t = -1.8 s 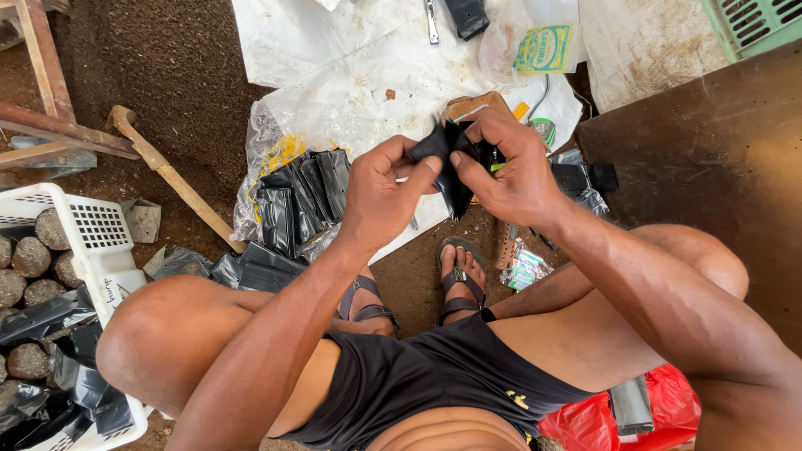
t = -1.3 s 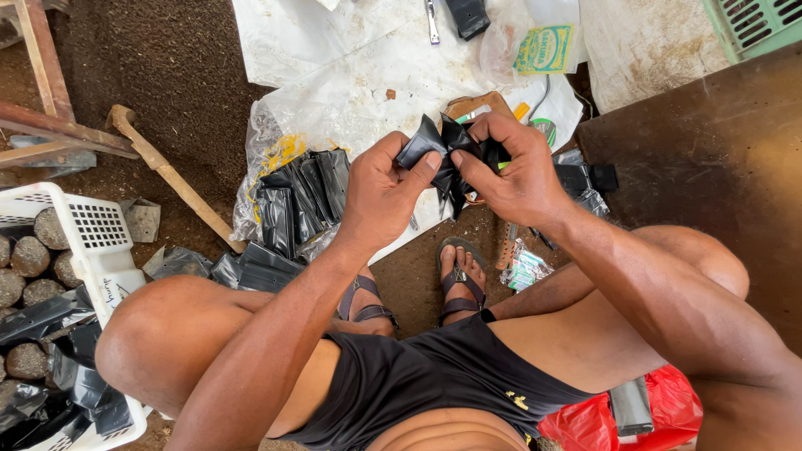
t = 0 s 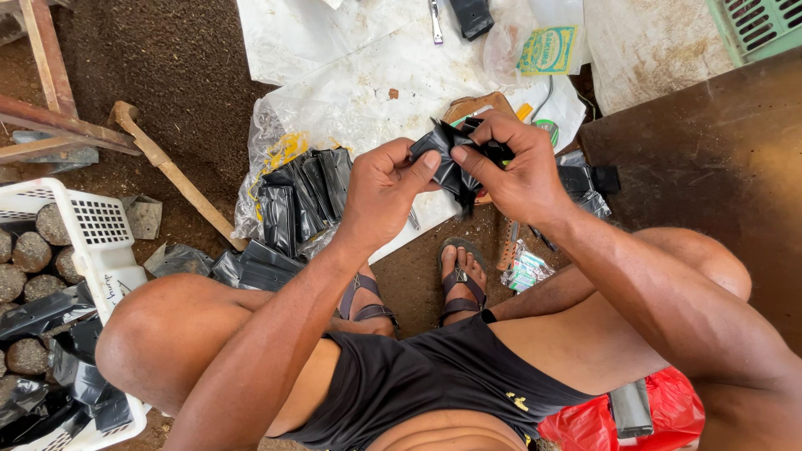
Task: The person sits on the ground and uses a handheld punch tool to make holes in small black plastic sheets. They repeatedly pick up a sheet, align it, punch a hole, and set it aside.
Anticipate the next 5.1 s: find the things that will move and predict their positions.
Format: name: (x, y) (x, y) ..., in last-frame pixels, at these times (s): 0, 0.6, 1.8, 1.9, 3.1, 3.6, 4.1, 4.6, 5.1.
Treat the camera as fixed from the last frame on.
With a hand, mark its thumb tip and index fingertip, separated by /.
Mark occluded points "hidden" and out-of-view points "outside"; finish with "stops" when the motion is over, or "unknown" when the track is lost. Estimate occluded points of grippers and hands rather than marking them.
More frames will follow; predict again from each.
bunch of small black plastic bags: (451, 157) (447, 151) (423, 104) (413, 109) (410, 130) (412, 133) (410, 135) (413, 138) (417, 127)
small metal stapler with green tips: hidden hidden (503, 154) (501, 154) (484, 155) (486, 151) (497, 149) stops
left hand: (434, 158)/(441, 162) (414, 146)/(418, 149) (394, 126)/(388, 92) (389, 123)/(380, 90) (407, 139)/(410, 112) (401, 133)/(415, 112) (396, 149)/(416, 120) (403, 175)/(427, 121) (412, 145)/(426, 120)
right hand: (452, 153)/(471, 154) (469, 134)/(484, 142) (474, 160)/(504, 65) (489, 133)/(485, 76) (452, 167)/(456, 149) (451, 165)/(460, 161) (457, 150)/(463, 152) (450, 171)/(468, 158) (459, 155)/(473, 160)

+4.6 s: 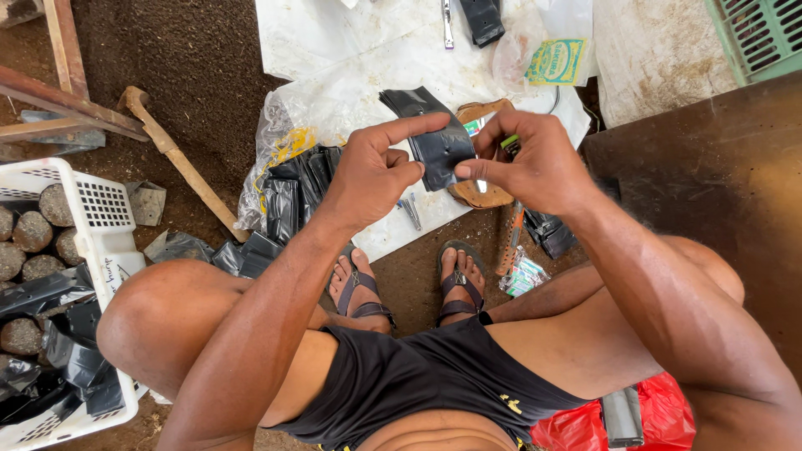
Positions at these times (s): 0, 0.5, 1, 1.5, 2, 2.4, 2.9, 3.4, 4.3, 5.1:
bunch of small black plastic bags: (429, 137) (433, 126) (442, 148) (428, 133) (427, 134) (433, 136) (398, 112) (403, 106) (405, 108) (418, 115)
small metal stapler with green tips: (511, 148) (513, 152) (527, 186) (508, 151) (505, 157) (514, 193) (486, 226) (475, 208) (473, 171) (476, 170)
left hand: (416, 173)/(444, 120) (427, 143)/(443, 120) (415, 158)/(446, 127) (428, 143)/(437, 135) (418, 139)/(430, 136) (430, 152)/(434, 145) (418, 151)/(405, 107) (427, 156)/(413, 118) (429, 155)/(414, 124) (440, 166)/(427, 135)
right hand: (463, 171)/(481, 160) (473, 156)/(486, 162) (489, 142)/(481, 148) (460, 171)/(474, 156) (463, 149)/(473, 159) (475, 146)/(477, 161) (464, 228)/(445, 193) (467, 219)/(462, 179) (476, 183)/(461, 159) (476, 178)/(461, 156)

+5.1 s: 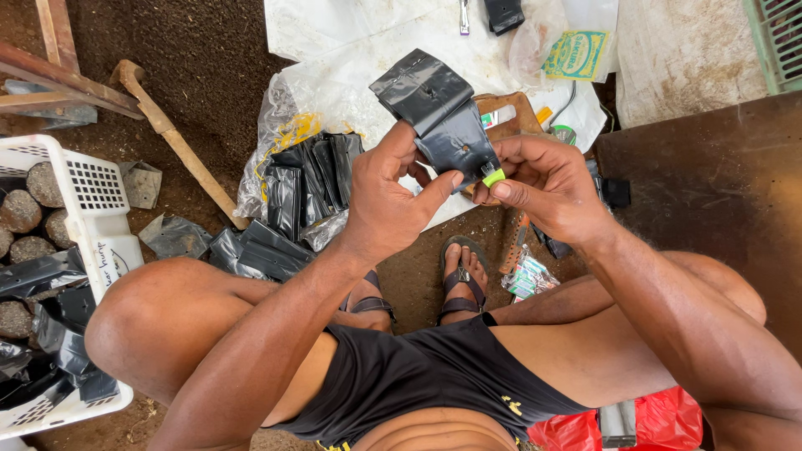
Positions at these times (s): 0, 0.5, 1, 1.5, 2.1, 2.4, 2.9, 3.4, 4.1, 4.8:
bunch of small black plastic bags: (439, 118) (441, 119) (445, 122) (450, 121) (439, 123) (436, 125) (440, 129) (440, 129) (417, 108) (428, 113)
small metal stapler with green tips: (495, 179) (498, 175) (489, 190) (482, 189) (535, 163) (527, 164) (527, 167) (545, 155) (503, 195) (503, 186)
left hand: (458, 173)/(446, 141) (461, 177)/(448, 144) (451, 160)/(452, 139) (457, 165)/(456, 142) (424, 135)/(443, 161) (409, 131)/(439, 145) (415, 134)/(439, 144) (452, 155)/(450, 139) (446, 159)/(430, 114) (458, 168)/(442, 130)
right hand: (495, 188)/(480, 161) (497, 182)/(489, 162) (491, 196)/(471, 170) (483, 196)/(470, 176) (475, 183)/(497, 161) (477, 186)/(497, 172) (483, 168)/(494, 163) (503, 162)/(502, 167) (499, 178)/(475, 165) (499, 161)/(478, 157)

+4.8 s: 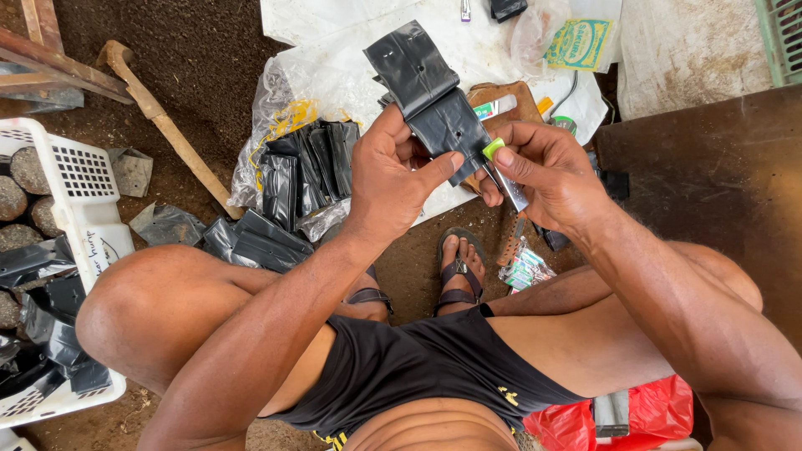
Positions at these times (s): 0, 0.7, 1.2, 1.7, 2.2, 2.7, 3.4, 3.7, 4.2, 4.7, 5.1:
bunch of small black plastic bags: (430, 100) (431, 100) (437, 101) (440, 107) (437, 113) (438, 117) (418, 98) (414, 93) (428, 102) stops
small metal stapler with green tips: (505, 177) (502, 182) (493, 188) (496, 190) (528, 148) (521, 148) (514, 156) (501, 179) (504, 175) (504, 173) (498, 180)
left hand: (459, 157)/(444, 118) (440, 132)/(442, 115) (451, 136)/(450, 120) (440, 143)/(449, 116) (417, 119)/(434, 154) (414, 115)/(444, 133) (440, 142)/(431, 109) (440, 142)/(428, 105) (454, 154)/(442, 118) (457, 156)/(445, 122) (447, 136)/(441, 116)
right hand: (501, 151)/(479, 146) (502, 160)/(474, 154) (486, 169)/(471, 165) (488, 176)/(469, 165) (472, 159)/(492, 152) (479, 153)/(496, 160) (512, 166)/(492, 150) (504, 156)/(475, 150) (499, 150)/(475, 144) (498, 152)/(480, 148) (496, 159)/(473, 156)

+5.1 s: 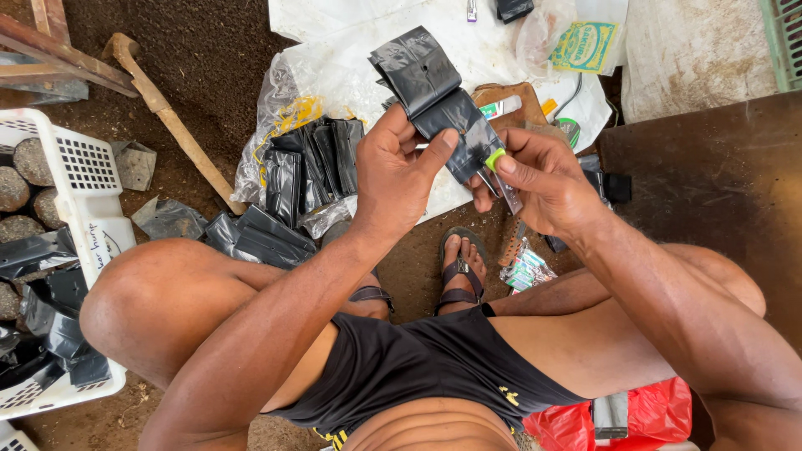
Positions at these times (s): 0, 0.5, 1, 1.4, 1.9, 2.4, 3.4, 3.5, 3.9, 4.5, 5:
small metal stapler with green tips: (503, 180) (494, 185) (492, 186) (541, 143) (532, 148) (532, 143) (511, 175) (511, 174) (511, 173) (510, 173) (500, 185)
left hand: (453, 135)/(447, 116) (460, 140)/(452, 123) (464, 143)/(454, 119) (454, 141)/(458, 127) (423, 115)/(437, 144) (458, 145)/(448, 116) (462, 156)/(447, 119) (463, 158)/(447, 124) (464, 160)/(450, 125) (458, 142)/(453, 122) (460, 142)/(457, 124)
right hand: (502, 159)/(478, 156) (488, 164)/(471, 158) (479, 169)/(469, 164) (500, 163)/(492, 119) (487, 146)/(488, 148) (496, 148)/(492, 151) (508, 148)/(487, 155) (512, 146)/(487, 153) (506, 147)/(487, 151) (511, 150)/(485, 148) (496, 165)/(477, 163)

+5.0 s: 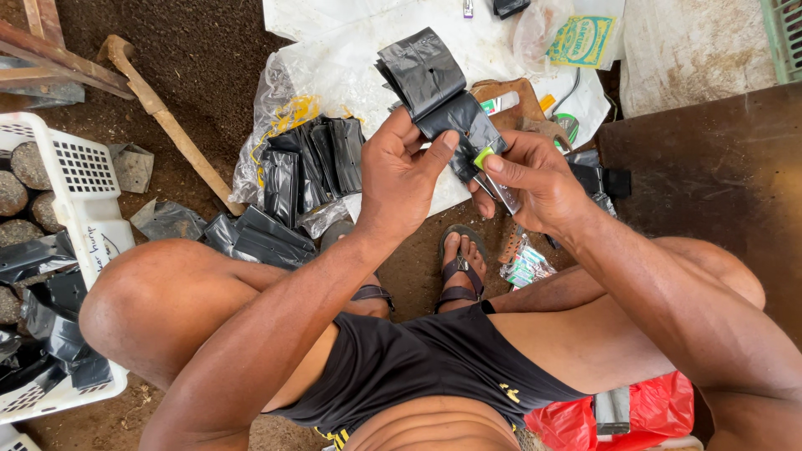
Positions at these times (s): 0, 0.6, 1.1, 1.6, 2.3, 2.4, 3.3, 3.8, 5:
bunch of small black plastic bags: (441, 101) (445, 104) (440, 104) (438, 110) (427, 98) (422, 96) (433, 101) stops
small metal stapler with green tips: (496, 180) (495, 181) (529, 140) (524, 147) (527, 147) (509, 162) (502, 169) (502, 167) (485, 181)
left hand: (455, 137)/(451, 119) (455, 141)/(452, 122) (423, 118)/(444, 134) (413, 113)/(434, 142) (448, 143)/(438, 110) (443, 142)/(432, 110) (458, 153)/(439, 123) (458, 147)/(444, 126) (456, 138)/(446, 119)
right hand: (492, 160)/(472, 158) (489, 157)/(472, 152) (490, 150)/(491, 125) (479, 147)/(486, 152) (494, 158)/(483, 143) (520, 163)/(479, 132) (498, 145)/(477, 142) (497, 144)/(477, 139) (482, 162)/(464, 151)

